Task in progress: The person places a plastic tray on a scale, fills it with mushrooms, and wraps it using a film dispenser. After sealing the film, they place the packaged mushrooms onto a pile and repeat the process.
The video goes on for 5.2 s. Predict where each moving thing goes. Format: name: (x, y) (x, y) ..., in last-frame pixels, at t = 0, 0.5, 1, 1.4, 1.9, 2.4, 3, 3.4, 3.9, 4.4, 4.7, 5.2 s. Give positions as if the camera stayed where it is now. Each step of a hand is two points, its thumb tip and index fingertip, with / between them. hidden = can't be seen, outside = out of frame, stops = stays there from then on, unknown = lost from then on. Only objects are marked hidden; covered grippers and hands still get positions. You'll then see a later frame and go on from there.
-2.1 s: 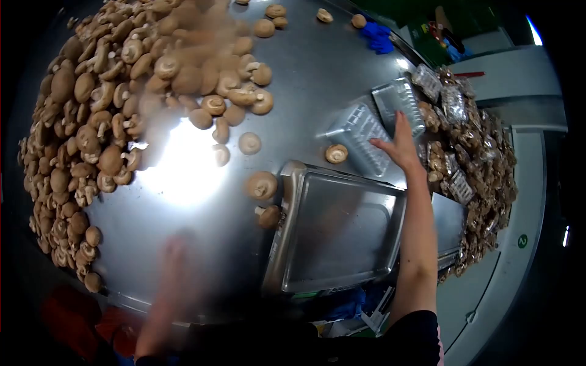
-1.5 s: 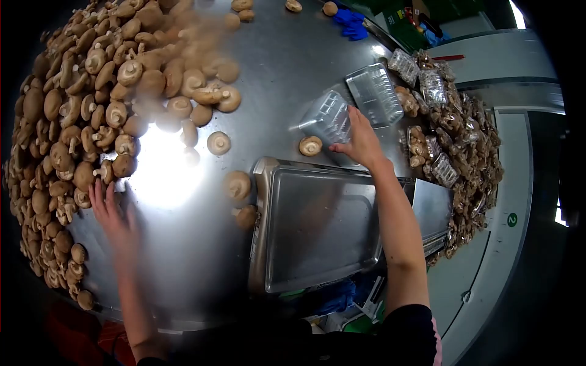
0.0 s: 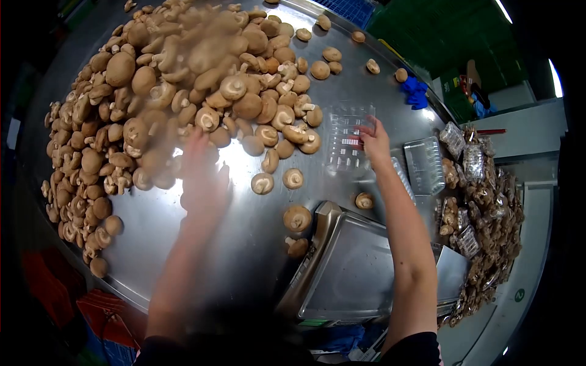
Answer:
clear plastic mushroom tray: (351, 137) (275, 128) (252, 179) (327, 267) (367, 289) (358, 283) stops
small brown mushroom: hidden hidden hidden hidden hidden (365, 329) (350, 318) (342, 321) hidden hidden hidden hidden
round brown mushroom: hidden hidden (278, 194) (340, 278) (360, 302) (363, 303) (381, 327) (370, 313) (374, 316) (374, 319) (382, 321) (370, 313)
left hand: (222, 167)/(208, 137) (285, 141)/(272, 113) (223, 211)/(206, 168) (329, 307)/(340, 281) (399, 305)/(401, 290) (380, 324)/(383, 295) (342, 308)/(349, 294) (333, 315)/(337, 305) (222, 294)/(214, 281) (329, 315)/(330, 298) (374, 313)/(383, 293) (371, 301)/(380, 283)
right hand: (362, 128)/(365, 115) (293, 97)/(275, 98) (293, 135)/(263, 136) (375, 239)/(347, 228) (395, 291)/(399, 282) (394, 302)/(396, 292) (386, 325)/(414, 315) (361, 324)/(386, 310) (367, 323)/(394, 308) (366, 323)/(383, 313) (372, 328)/(397, 314) (358, 320)/(384, 305)

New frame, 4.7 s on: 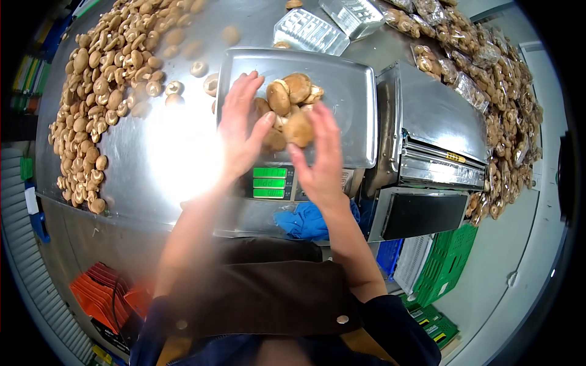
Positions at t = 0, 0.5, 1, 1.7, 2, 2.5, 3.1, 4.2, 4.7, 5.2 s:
clear plastic mushroom tray: (286, 114) (286, 114) (286, 114) (286, 114) (286, 114) (286, 114) (285, 124) (448, 152) (464, 129) (468, 133)
round brown mushroom: (299, 130) (293, 133) (297, 135) (297, 135) (297, 135) (297, 135) (290, 149) hidden (463, 140) (471, 147)
large brown mushroom: (278, 97) (274, 94) (273, 91) (254, 103) (272, 110) (269, 110) (267, 121) hidden (472, 121) (473, 122)
left hand: (269, 113)/(258, 79) (276, 110)/(267, 79) (282, 106)/(260, 76) (259, 121)/(250, 83) (278, 131)/(275, 99) (228, 143)/(223, 122) (238, 139)/(233, 116) (432, 143)/(433, 121) (457, 123)/(454, 107) (432, 162)/(452, 151)
right hand: (292, 146)/(310, 110) (283, 150)/(302, 115) (299, 149)/(311, 125) (323, 143)/(331, 125) (324, 149)/(329, 133) (345, 115)/(349, 98) (336, 132)/(331, 113) (466, 174)/(469, 159) (477, 148)/(478, 140) (488, 182)/(492, 170)

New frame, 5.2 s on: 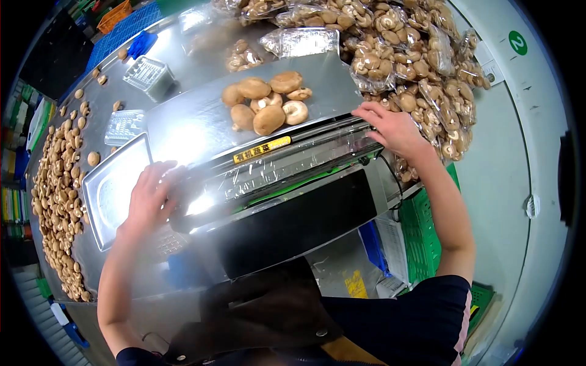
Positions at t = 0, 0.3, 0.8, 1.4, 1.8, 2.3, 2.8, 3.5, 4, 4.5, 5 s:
clear plastic mushroom tray: (266, 104) (266, 104) (266, 104) (295, 200) (282, 228) (263, 287) (222, 338) (211, 313) (219, 223) hidden hidden
clear cling film: (275, 169) (274, 166) (264, 78) (294, 190) (282, 228) (263, 287) (220, 334) (209, 312) (217, 224) hidden hidden
round brown mushroom: (268, 120) (268, 120) (268, 120) (303, 230) (288, 251) (264, 305) hidden hidden hidden hidden hidden
large brown mushroom: (254, 88) (254, 88) (254, 88) (285, 191) (274, 221) (252, 276) (204, 346) hidden hidden hidden hidden
left hand: (174, 195)/(182, 169) (206, 193)/(212, 183) (164, 68)/(163, 59) (233, 201)/(239, 199) (229, 229)/(230, 236) (216, 287)/(212, 296) (184, 291)/(188, 293) (211, 276)/(230, 269) (192, 265)/(207, 263) (188, 263)/(197, 261) (183, 270)/(189, 262)
right hand: (368, 134)/(357, 113) (345, 139)/(337, 134) (326, 26)/(327, 11) (349, 150)/(351, 163) (330, 195)/(335, 200) (302, 264)/(302, 272) (194, 319)/(190, 314) (227, 306)/(203, 293) (230, 179)/(235, 207) (228, 86)/(221, 84) (166, 295)/(150, 284)

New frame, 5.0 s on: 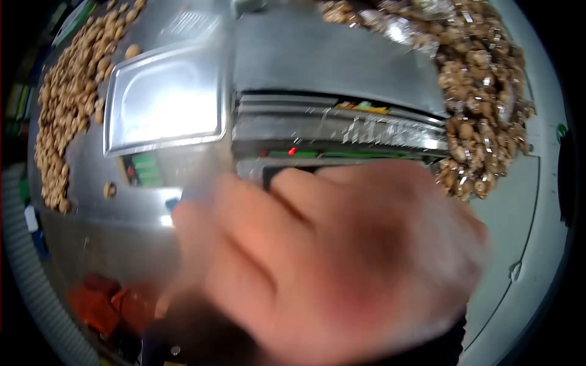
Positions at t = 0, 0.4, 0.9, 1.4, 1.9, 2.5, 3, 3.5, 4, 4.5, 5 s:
left hand: (234, 204)/(245, 195) (248, 201)/(259, 201) (253, 196)/(264, 196) (257, 184)/(266, 185) (256, 182)/(264, 184) (255, 194)/(265, 195) (255, 204)/(265, 205) (244, 207)/(254, 208) (227, 206)/(239, 208) (150, 195)/(162, 194) (43, 292)/(38, 280)
right hand: (271, 238)/(240, 213) (271, 288)/(249, 275) (285, 275)/(262, 263) (285, 268)/(263, 257) (298, 254)/(277, 242) (303, 285)/(280, 271) (266, 307)/(233, 292) (194, 315)/(155, 287) (160, 319)/(127, 284) (113, 273)/(104, 248) (94, 265)/(100, 247)

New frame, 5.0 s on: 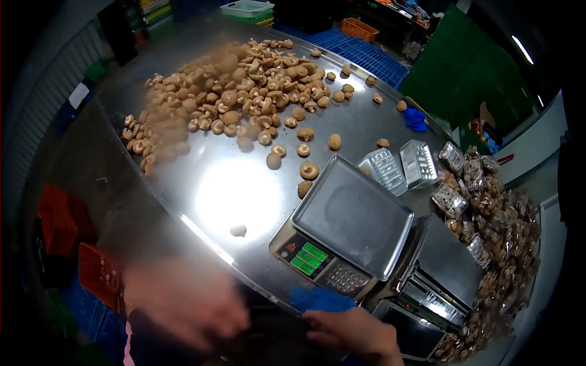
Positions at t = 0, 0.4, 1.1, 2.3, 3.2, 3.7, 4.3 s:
heap of loose mushrooms: (233, 91) (233, 91) (233, 91) (239, 103) (237, 136) (234, 125) (232, 133)
right hand: (313, 338)/(311, 321) (293, 342)/(282, 322) (290, 127)/(288, 120) (263, 53)/(265, 55) (261, 89)/(265, 89) (256, 112)/(259, 96) (382, 170)/(399, 157)

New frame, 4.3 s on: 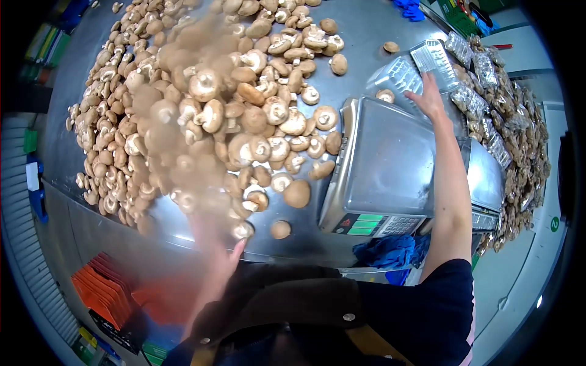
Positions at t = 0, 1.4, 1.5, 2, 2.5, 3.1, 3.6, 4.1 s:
clear plastic mushroom tray: hidden (422, 62) (405, 149) (290, 258) (243, 191) (265, 212) (389, 184) (406, 177)
left hand: (243, 240)/(212, 214) (271, 233)/(255, 217) (288, 238)/(265, 210) (265, 277)/(272, 275) (222, 204)/(224, 196) (240, 234)/(236, 225) (360, 209)/(358, 194) (368, 200)/(362, 168)
right hand: (409, 91)/(424, 72) (446, 87)/(443, 75) (430, 144)/(423, 126) (319, 265)/(317, 240) (272, 178)/(267, 170) (304, 210)/(298, 193) (418, 194)/(422, 180) (431, 196)/(435, 182)

